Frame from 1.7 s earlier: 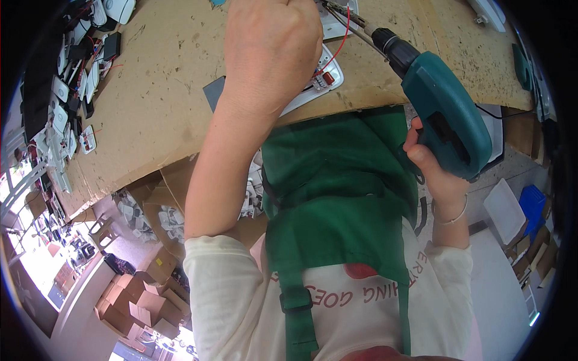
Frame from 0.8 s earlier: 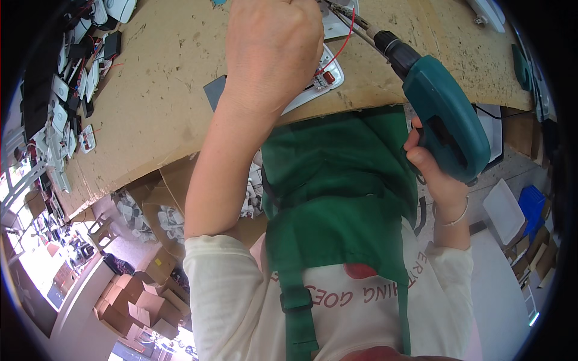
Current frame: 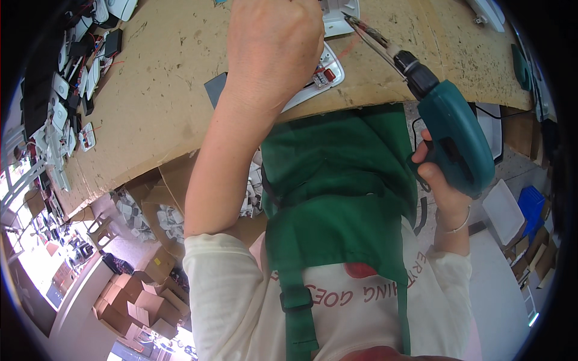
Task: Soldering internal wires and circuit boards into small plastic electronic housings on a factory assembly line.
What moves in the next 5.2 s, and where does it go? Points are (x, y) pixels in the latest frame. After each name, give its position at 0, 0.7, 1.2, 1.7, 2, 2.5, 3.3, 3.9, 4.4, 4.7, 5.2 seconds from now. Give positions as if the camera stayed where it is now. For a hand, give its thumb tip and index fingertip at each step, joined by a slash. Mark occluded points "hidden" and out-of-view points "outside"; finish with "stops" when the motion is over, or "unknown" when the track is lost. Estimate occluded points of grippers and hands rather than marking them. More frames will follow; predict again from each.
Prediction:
teal soldering gun: (452, 126) (492, 153) (488, 150) (476, 143) (460, 123) (451, 109) (449, 102) (448, 103) (455, 108) (447, 107) (448, 105)
left hand: (308, 7)/(314, 5) (325, 22)/(318, 12) (332, 40)/(332, 29) (309, 28)/(308, 17) (321, 21)/(318, 13) (302, 21)/(302, 13) (306, 23)/(306, 15) stops
right hand: (413, 167)/(427, 130) (463, 198)/(465, 140) (460, 198)/(462, 140) (449, 191)/(456, 129) (429, 171)/(437, 114) (417, 157)/(430, 116) (415, 154)/(426, 119) (414, 154)/(426, 123) (418, 155)/(430, 130) (411, 153)/(426, 133) (412, 154)/(431, 114)

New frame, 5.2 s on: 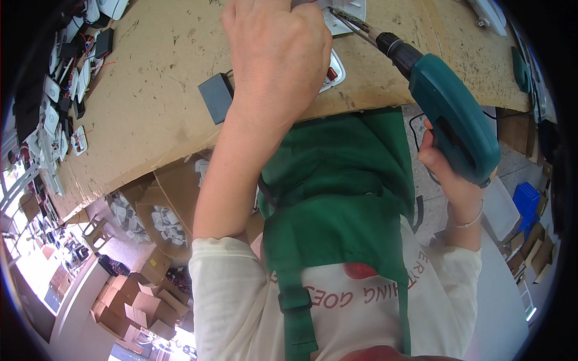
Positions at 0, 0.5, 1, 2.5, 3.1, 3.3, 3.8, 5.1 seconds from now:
teal soldering gun: (449, 107) (449, 109) (453, 110) (459, 122) (482, 139) (491, 143) (500, 151) (498, 144)
white plastic housing: (339, 16) (339, 16) (339, 16) (339, 16) (332, 9) (331, 11) (329, 12) (185, 184)
white cover with circuit board and battery: (331, 73) (331, 73) (331, 73) (331, 73) (331, 73) (331, 73) (320, 61) (192, 212)
left hand: (310, 22)/(312, 13) (311, 22)/(312, 13) (311, 22)/(311, 15) (309, 20)/(310, 11) (305, 12)/(303, 6) (307, 15)/(304, 7) (334, 56)/outside (176, 206)/(165, 190)
right hand: (412, 156)/(432, 117) (413, 158)/(435, 112) (414, 153)/(430, 134) (421, 164)/(436, 129) (449, 187)/(466, 119) (459, 191)/(472, 124) (474, 196)/(478, 136) (478, 185)/(477, 128)

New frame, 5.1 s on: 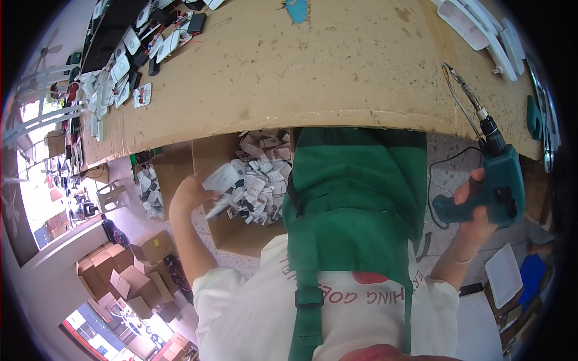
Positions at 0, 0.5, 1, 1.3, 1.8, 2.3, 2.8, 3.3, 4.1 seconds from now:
teal soldering gun: (501, 179) (533, 178) hidden (535, 138) (513, 156) (499, 139) (487, 93) (492, 100) (429, 35)
white cover with circuit board and battery: hidden (160, 51) (157, 43) (215, 32) (320, 58) (320, 58) (320, 58) (320, 58) (325, 61)
white plastic housing: hidden hidden hidden hidden outside (377, 8) (375, 22) (347, 11) (352, 16)
left hand: (207, 194)/(201, 178) (173, 55)/(160, 42) (155, 39)/(161, 40) (219, 17)/(229, 14) outside (395, 35)/(387, 35) outside outside (332, 55)/(333, 44)

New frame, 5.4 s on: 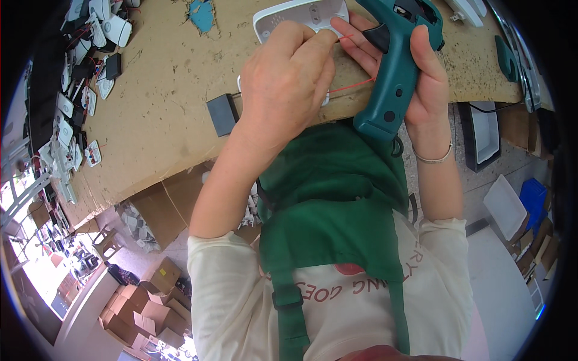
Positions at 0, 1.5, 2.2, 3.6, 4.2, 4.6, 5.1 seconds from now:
teal soldering gun: (406, 23) (454, 111) (440, 96) (434, 93) stops
white plastic housing: (303, 18) (324, 27) stops
left hand: (327, 56)/(331, 43) (300, 25)/(300, 20) stops
right hand: (429, 25)/(365, 6) (433, 160)/(434, 96) (412, 150)/(422, 92) (405, 145)/(417, 117) (402, 145)/(415, 120) (406, 147)/(419, 120) (406, 147)/(419, 110)

